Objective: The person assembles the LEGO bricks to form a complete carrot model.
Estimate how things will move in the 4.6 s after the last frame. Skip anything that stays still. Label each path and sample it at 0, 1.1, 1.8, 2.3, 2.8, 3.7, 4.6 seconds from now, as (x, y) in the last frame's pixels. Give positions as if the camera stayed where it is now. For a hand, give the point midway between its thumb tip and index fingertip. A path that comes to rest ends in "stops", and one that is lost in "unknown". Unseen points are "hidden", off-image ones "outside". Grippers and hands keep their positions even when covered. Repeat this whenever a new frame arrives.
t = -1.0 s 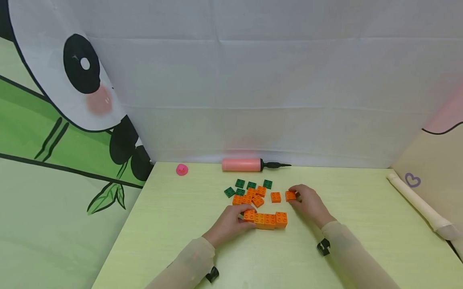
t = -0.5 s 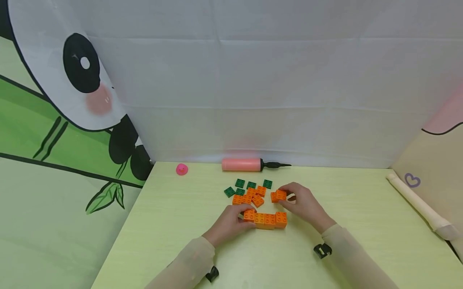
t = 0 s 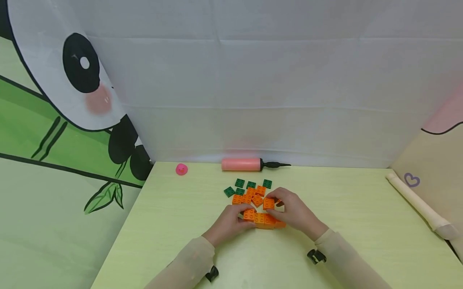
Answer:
orange square LEGO brick: (268, 204) (260, 215) (260, 215) (260, 215) (260, 213) (261, 213) (263, 210)
right hand: (259, 206) (250, 217) (250, 217) (250, 217) (251, 215) (261, 198) (267, 194)

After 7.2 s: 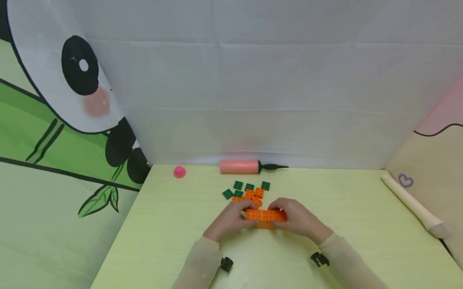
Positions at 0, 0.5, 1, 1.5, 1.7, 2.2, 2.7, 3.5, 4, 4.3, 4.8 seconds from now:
right hand: (264, 217) (263, 217) (263, 217) (263, 218) (263, 218) (262, 219) (264, 218) (255, 189) stops

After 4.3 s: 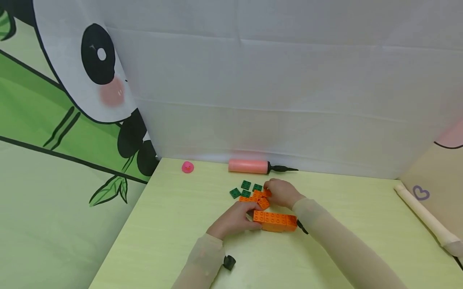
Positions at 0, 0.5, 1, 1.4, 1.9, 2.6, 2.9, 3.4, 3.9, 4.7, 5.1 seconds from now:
orange square LEGO brick: (267, 193) (269, 192) (273, 191) (274, 196) (270, 204) (267, 212) stops
right hand: (259, 194) (261, 193) (264, 193) (264, 198) (261, 206) (257, 213) stops

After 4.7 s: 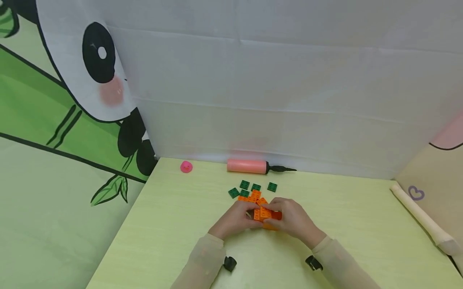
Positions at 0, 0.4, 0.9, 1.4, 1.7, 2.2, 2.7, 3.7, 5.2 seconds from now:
orange square LEGO brick: (262, 201) (262, 201) (262, 201) (262, 201) (263, 199) (266, 198) (269, 199) (275, 192) (277, 210)
right hand: (257, 213) (258, 215) (257, 214) (258, 194) (256, 198) (258, 199) (260, 199) (265, 194) (267, 211)

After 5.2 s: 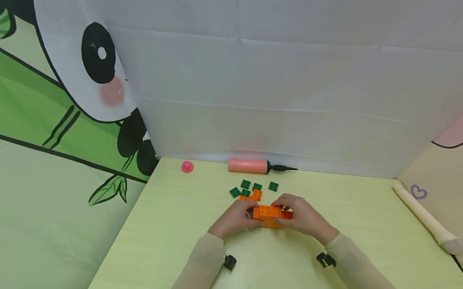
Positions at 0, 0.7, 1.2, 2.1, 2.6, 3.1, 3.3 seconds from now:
orange square LEGO brick: (276, 212) (276, 212) (276, 212) (273, 216) (272, 219) stops
left hand: (255, 219) (257, 218) (256, 219) (252, 224) (250, 226) stops
right hand: (266, 213) (266, 213) (266, 213) (263, 220) (256, 216) (248, 197) (247, 197)

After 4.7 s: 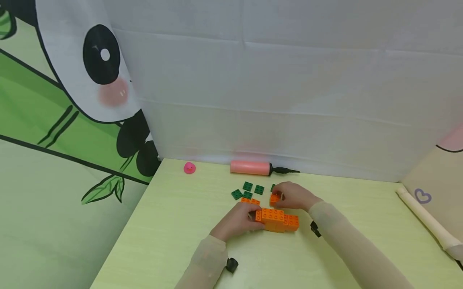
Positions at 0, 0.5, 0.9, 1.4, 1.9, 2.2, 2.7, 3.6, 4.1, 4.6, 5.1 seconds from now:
orange square LEGO brick: (275, 199) (282, 195) (288, 198) (288, 219) (286, 222) (285, 223) (283, 222) (286, 221) (287, 221) (290, 220) (292, 216)
right hand: (267, 201) (273, 197) (279, 200) (278, 220) (276, 223) (274, 224) (272, 222) (275, 224) (275, 223) (277, 222) (280, 219)

